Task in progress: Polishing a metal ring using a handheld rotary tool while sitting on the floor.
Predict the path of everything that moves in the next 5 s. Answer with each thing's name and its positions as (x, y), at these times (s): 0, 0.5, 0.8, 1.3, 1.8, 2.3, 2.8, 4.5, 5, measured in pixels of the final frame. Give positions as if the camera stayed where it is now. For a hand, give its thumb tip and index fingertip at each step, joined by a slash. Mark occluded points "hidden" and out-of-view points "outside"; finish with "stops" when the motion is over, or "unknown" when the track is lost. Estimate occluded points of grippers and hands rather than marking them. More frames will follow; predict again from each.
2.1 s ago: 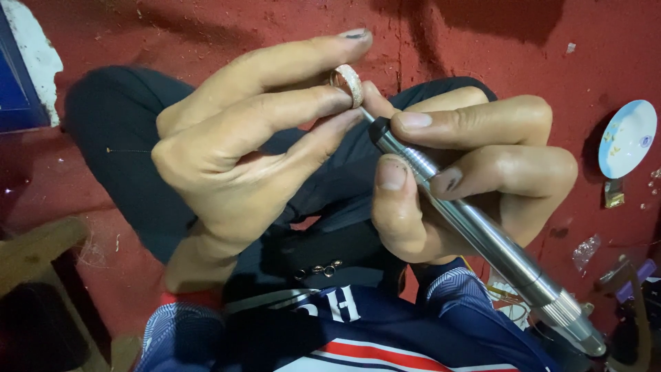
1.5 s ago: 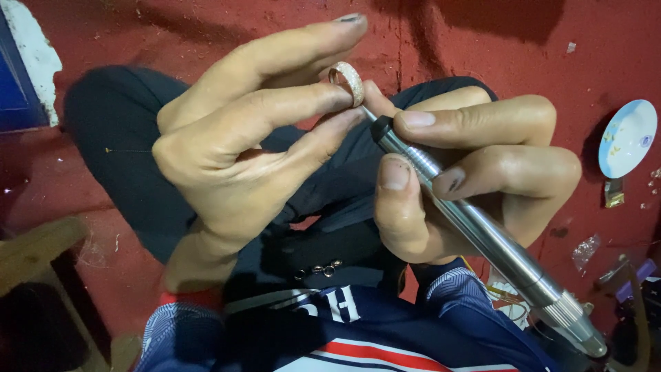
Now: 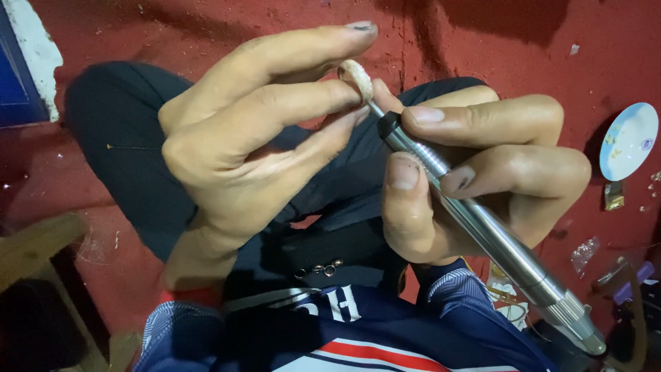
silver handheld rotary tool: (492, 234) (491, 233) (492, 235) (496, 226) (477, 232) (477, 228) (481, 225) hidden (413, 277)
textured metal ring: (356, 81) (355, 80) (354, 80) (346, 86) (347, 85) (351, 84) (346, 75) hidden (376, 276)
left hand: (377, 102)/(359, 85) (378, 100)/(359, 86) (371, 96)/(361, 87) (383, 104)/(360, 79) (367, 94)/(356, 93) (373, 96)/(361, 93) (362, 90)/(357, 75) unknown
right hand: (406, 153)/(466, 169) (379, 120)/(424, 128) (384, 128)/(424, 135) (408, 159)/(467, 169) (394, 163)/(455, 174) (392, 159)/(453, 171) (395, 161)/(449, 174) unknown

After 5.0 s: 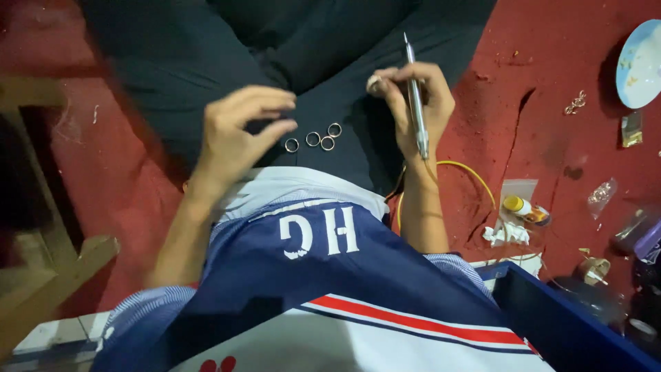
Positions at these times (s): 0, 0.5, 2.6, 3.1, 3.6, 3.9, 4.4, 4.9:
silver handheld rotary tool: (416, 101) (390, 137) (454, 140) (463, 140) (464, 144) (466, 140) (499, 124) (479, 152)
textured metal ring: (374, 85) (376, 123) stops
shiny metal ring: (291, 146) (295, 134) hidden hidden hidden hidden hidden (335, 112)
left hand: (297, 120)/(293, 105) (311, 142)/(313, 107) unknown
right hand: (383, 78)/(397, 75) (396, 120)/(384, 124) (445, 108)/(442, 97) (456, 110)/(455, 98) (454, 109)/(457, 97) (460, 108)/(465, 95) (483, 88)/(502, 42) (394, 138)/(478, 62)

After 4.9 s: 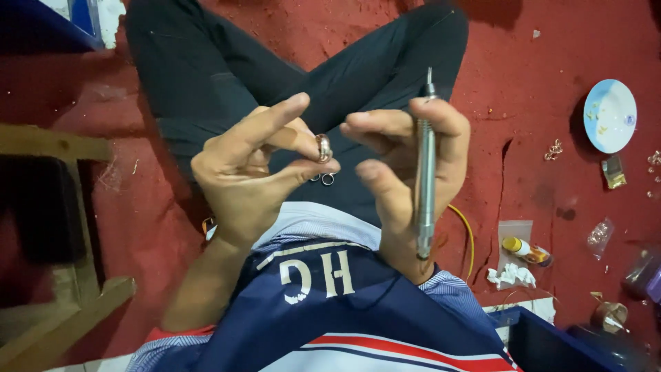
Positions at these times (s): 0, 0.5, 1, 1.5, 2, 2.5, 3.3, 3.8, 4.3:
silver handheld rotary tool: (426, 170) (410, 182) (409, 196) (410, 195) (490, 173) (490, 140) (505, 155) (497, 266) (489, 279)
shiny metal ring: (323, 148) (339, 158) (336, 163) (328, 162) (315, 160) (315, 164) (322, 148) (346, 162) (348, 169)
left hand: (339, 161)/(300, 98) (321, 160)/(314, 157) (346, 187)/(333, 163) (341, 178)/(330, 168) (329, 171)/(315, 170) (335, 173)/(322, 161) (341, 164)/(324, 152) (345, 167)/(355, 171) (347, 161)/(351, 170)
right hand: (365, 164)/(415, 111) (339, 176)/(400, 135) (348, 187)/(411, 160) (348, 183)/(414, 159) (493, 154)/(493, 98) (514, 135)/(483, 103) (445, 126)/(485, 132) (384, 213)/(465, 220) (378, 219)/(456, 235)

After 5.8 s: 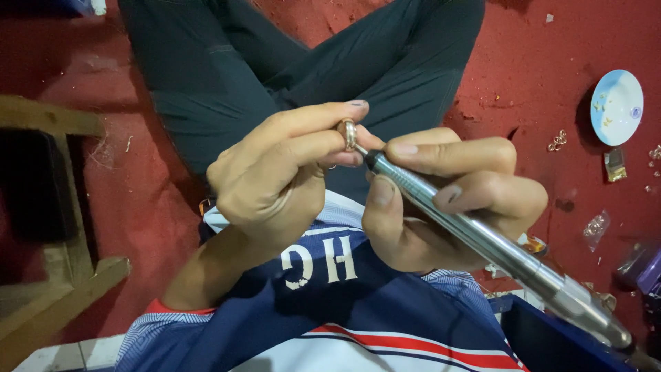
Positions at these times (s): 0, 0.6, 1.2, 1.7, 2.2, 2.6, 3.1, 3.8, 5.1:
silver handheld rotary tool: (491, 246) (477, 199) (470, 189) (460, 184) (459, 182) (459, 183) (463, 183) (463, 189) (456, 189)
shiny metal ring: (348, 134) (337, 112) (334, 106) (331, 105) (329, 103) (329, 103) (331, 103) (331, 107) (327, 111)
left hand: (329, 127)/(351, 142) (337, 110)/(344, 121) (338, 108)/(340, 111) (338, 108)/(337, 111) (336, 106)/(338, 109) (337, 107)/(338, 109) (336, 107)/(339, 112) (335, 112)/(338, 117) (328, 105)/(334, 121)
right hand: (379, 178)/(455, 194) (361, 133)/(429, 146) (357, 127)/(418, 137) (355, 130)/(414, 137) (354, 128)/(413, 135) (354, 128)/(411, 137) (356, 130)/(414, 137) (358, 135)/(415, 145) (356, 136)/(412, 146)

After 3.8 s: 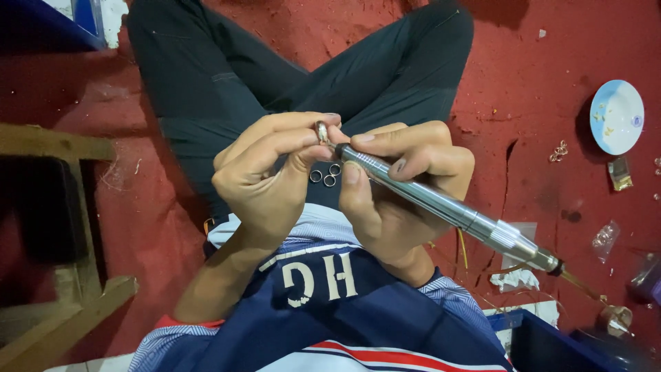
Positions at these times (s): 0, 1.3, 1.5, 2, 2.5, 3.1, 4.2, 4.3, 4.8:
silver handheld rotary tool: (446, 208) (440, 208) (439, 206) (439, 205) (437, 203) (437, 205) (437, 199) stops

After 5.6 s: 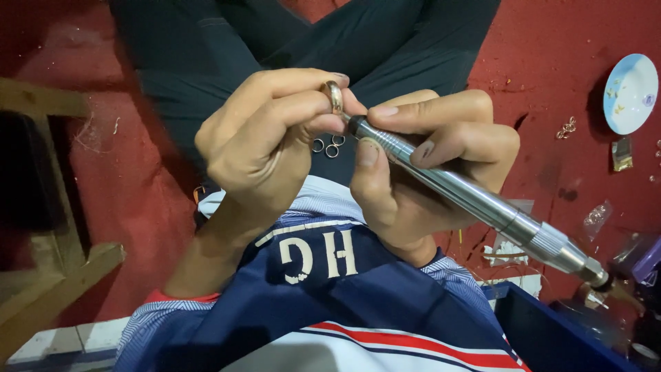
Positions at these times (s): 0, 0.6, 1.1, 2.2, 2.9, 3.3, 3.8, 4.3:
left hand: (328, 100)/(341, 114) (328, 98)/(342, 111) (335, 91)/(339, 97) (340, 100)/(342, 94) (348, 93)/(344, 93) (353, 92)/(345, 92) stops
right hand: (368, 139)/(429, 150) (363, 133)/(430, 151) (363, 131)/(425, 151) (367, 128)/(432, 147) (370, 130)/(431, 145) (367, 126)/(427, 143) (361, 130)/(423, 144) (366, 120)/(422, 142)

